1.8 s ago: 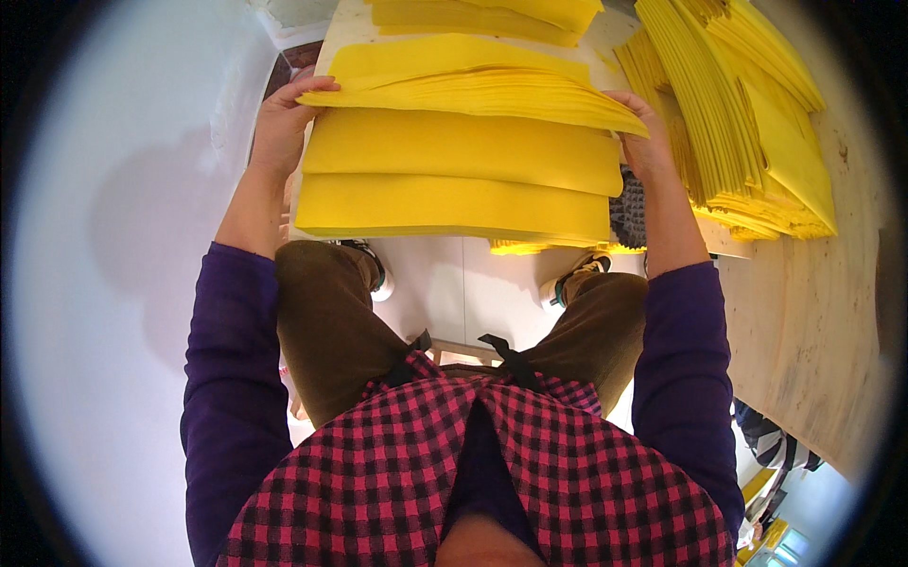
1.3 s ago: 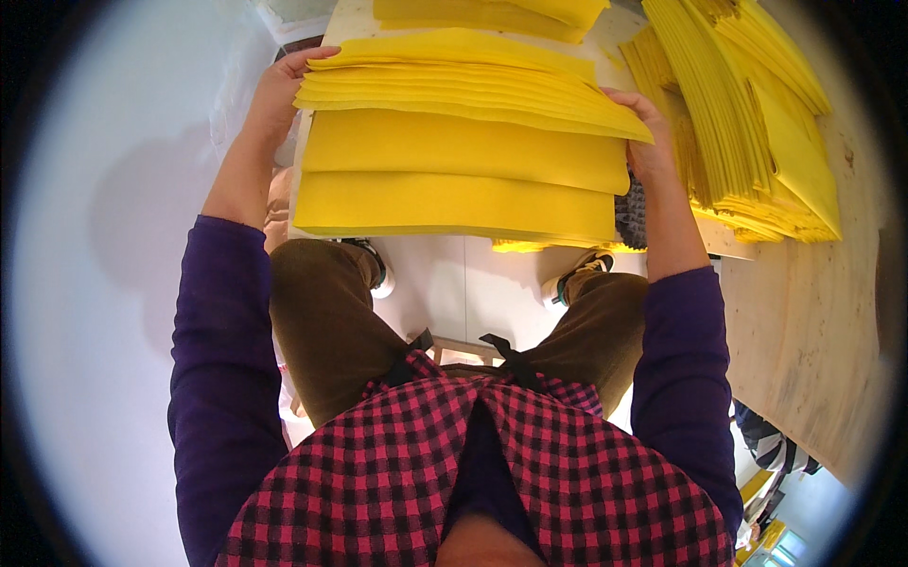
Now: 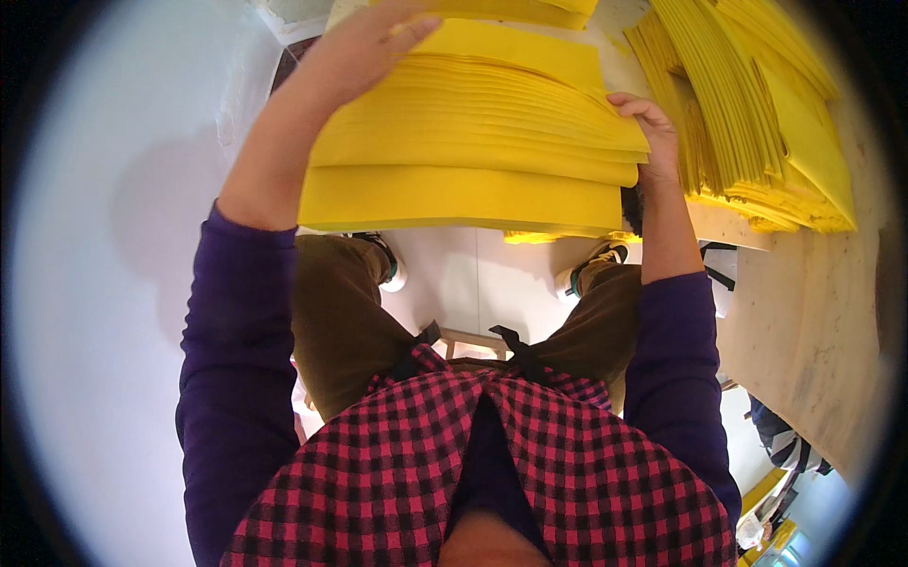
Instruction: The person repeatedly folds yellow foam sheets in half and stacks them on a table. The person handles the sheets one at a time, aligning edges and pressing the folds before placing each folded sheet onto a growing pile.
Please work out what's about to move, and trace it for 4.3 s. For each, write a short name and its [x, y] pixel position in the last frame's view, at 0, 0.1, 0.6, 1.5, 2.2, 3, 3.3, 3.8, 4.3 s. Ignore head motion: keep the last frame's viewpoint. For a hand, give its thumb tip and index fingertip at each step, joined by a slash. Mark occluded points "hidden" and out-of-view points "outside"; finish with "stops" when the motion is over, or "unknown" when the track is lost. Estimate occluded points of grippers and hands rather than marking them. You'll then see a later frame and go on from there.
left hand: [404, 21]/[409, 7] [456, 59]/[448, 34] [446, 101]/[445, 68] [449, 108]/[455, 75] [450, 103]/[453, 70] [489, 120]/[487, 81] [488, 121]/[486, 82] [488, 117]/[479, 76] [478, 108]/[468, 73]
right hand: [620, 110]/[621, 109] [620, 111]/[620, 110] [626, 103]/[626, 73] [613, 81]/[602, 70] [610, 97]/[605, 78] [598, 72]/[602, 59] [514, 115]/[543, 79] [558, 121]/[593, 91] [502, 117]/[533, 76]

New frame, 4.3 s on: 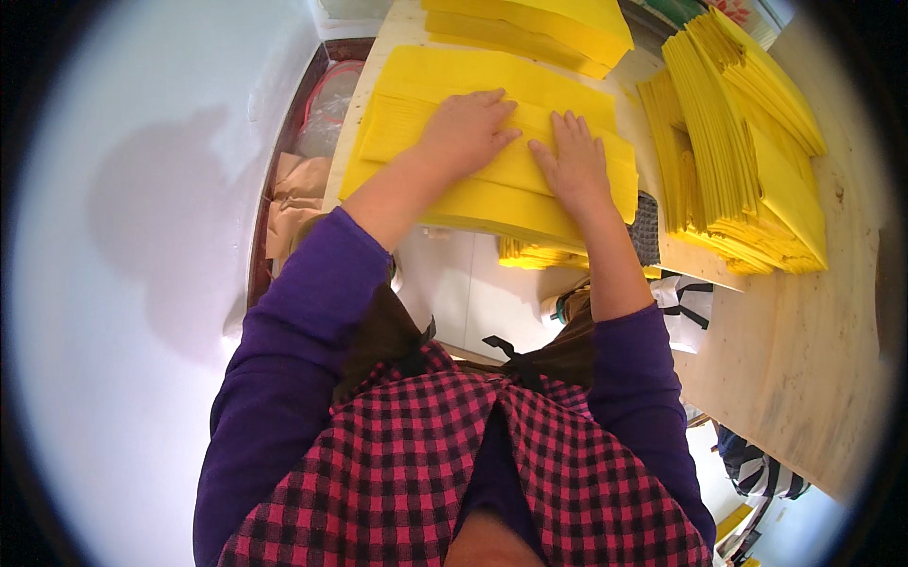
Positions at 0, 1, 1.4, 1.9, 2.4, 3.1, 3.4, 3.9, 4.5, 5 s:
left hand: [513, 132]/[507, 101] [456, 119]/[452, 95] [450, 125]/[441, 94] [519, 113]/[505, 84] [460, 120]/[420, 86] [462, 121]/[422, 85] [433, 113]/[392, 84] [502, 119]/[483, 80] [403, 91]/[407, 80] [386, 100]/[380, 93]
right hand: [530, 144]/[559, 114] [464, 110]/[499, 78] [528, 144]/[570, 122] [535, 145]/[578, 126] [534, 147]/[579, 126] [559, 142]/[596, 128] [566, 145]/[602, 133] unknown

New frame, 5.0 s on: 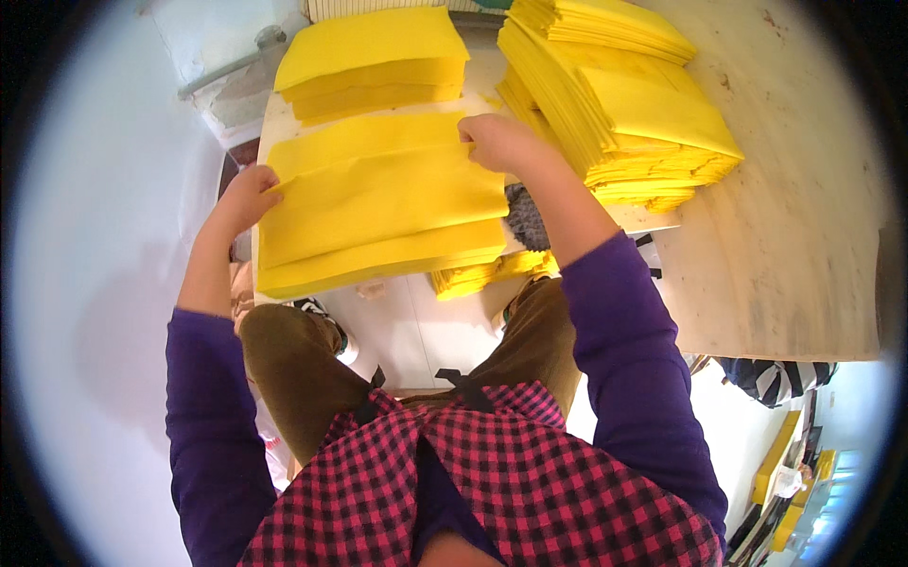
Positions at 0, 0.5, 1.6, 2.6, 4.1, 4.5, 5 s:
bundle of folded yellow sheets: [383, 196] [433, 135] [669, 109] [649, 110] [665, 109] stops
left hand: [276, 197]/[270, 193] [230, 167]/[233, 158] [598, 112]/[624, 106] [578, 122]/[615, 92] [616, 122]/[587, 77] [434, 205]/[438, 171] [246, 273]/[253, 250]
right hand: [477, 146]/[468, 141] [607, 109]/[592, 92] [727, 149]/[726, 135] [731, 148]/[724, 120] [564, 270]/[580, 239] [562, 267]/[565, 247] [519, 222]/[524, 209]

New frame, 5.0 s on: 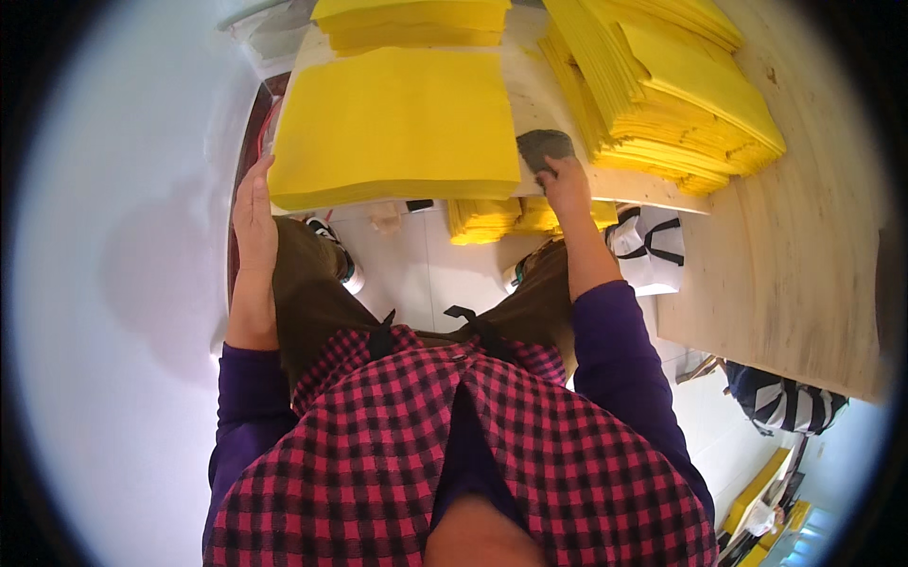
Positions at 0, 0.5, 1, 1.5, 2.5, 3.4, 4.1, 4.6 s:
dark grey knitted cloth: [545, 153] [534, 155] [469, 132] stops
left hand: [258, 176]/[270, 158] [249, 164]/[263, 150] [307, 132]/[310, 129] [304, 131]/[306, 125] [294, 123]/[296, 118] [297, 106]/[298, 104] [282, 139]/[284, 134] [280, 144]/[285, 136]
right hand: [543, 171]/[551, 160] [566, 151]/[564, 152] [480, 110]/[484, 109] [488, 105]/[492, 101] [502, 92]/[505, 92] [493, 79]/[499, 80] [501, 111]/[504, 109] [499, 114]/[501, 108]

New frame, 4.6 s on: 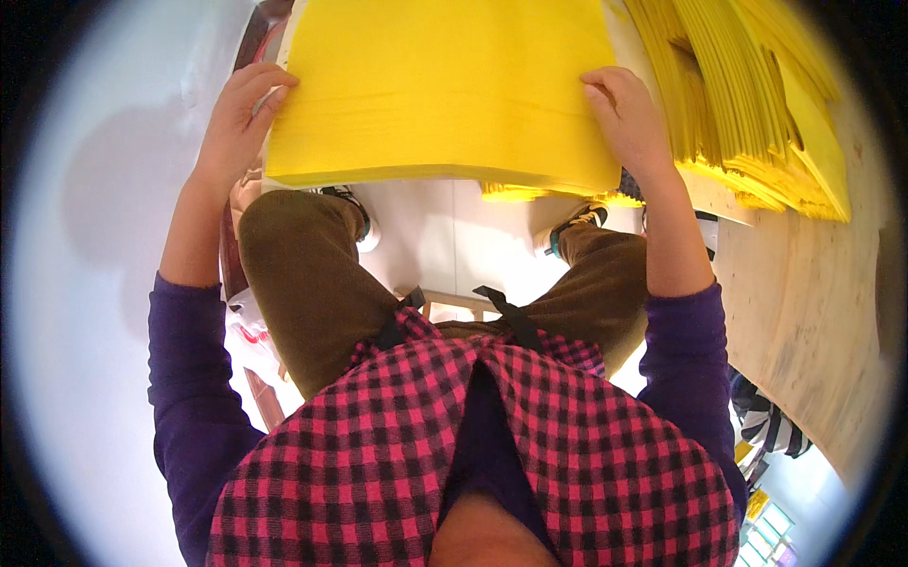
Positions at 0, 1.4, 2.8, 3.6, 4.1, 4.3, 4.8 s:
dark grey knitted cloth: [630, 181] [630, 181] [626, 150] [651, 167] stops
batch of flat yellow sheets: [447, 60] [470, 37] stops
left hand: [280, 90]/[287, 79] [325, 119]/[328, 94] [281, 98]/[284, 77] [275, 89]/[285, 77] unknown
right hand: [593, 85]/[592, 76] [561, 135]/[572, 101] [651, 128]/[643, 110] [643, 119]/[628, 94] [622, 115]/[623, 91] [611, 113]/[617, 90] [607, 118]/[613, 96]

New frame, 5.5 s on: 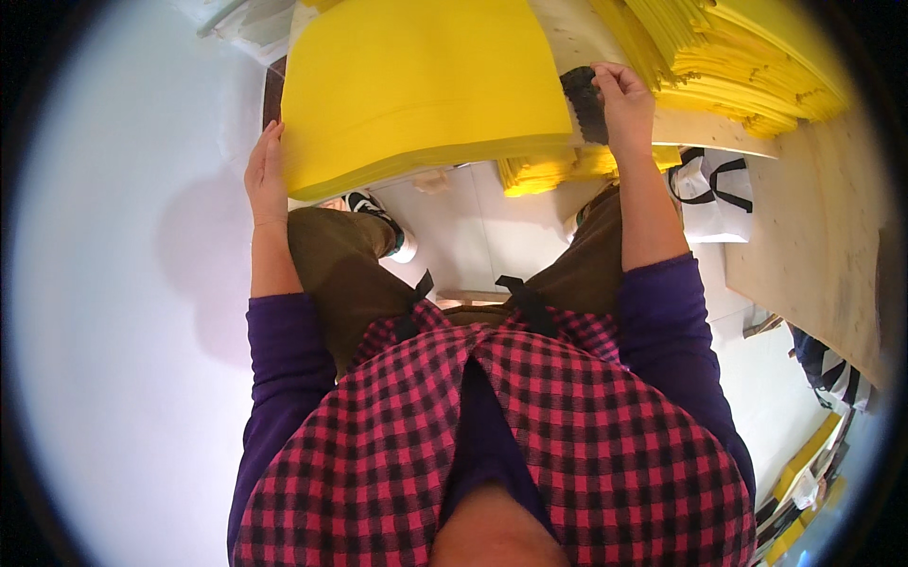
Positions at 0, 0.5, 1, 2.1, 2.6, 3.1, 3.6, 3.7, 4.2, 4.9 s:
dark grey knitted cloth: [587, 103] [587, 107] [609, 99] stops
left hand: [272, 136]/[282, 126] [280, 133]/[283, 114] [437, 85]/[445, 64] [437, 98]/[445, 72] unknown
right hand: [595, 67]/[591, 66] [579, 80]/[577, 71] [548, 112]/[555, 72] [551, 113]/[546, 80] [554, 112]/[547, 81] [554, 111]/[545, 82] [551, 103]/[546, 80] [550, 101]/[548, 76] [551, 80]/[554, 47] [548, 39]/[549, 32]

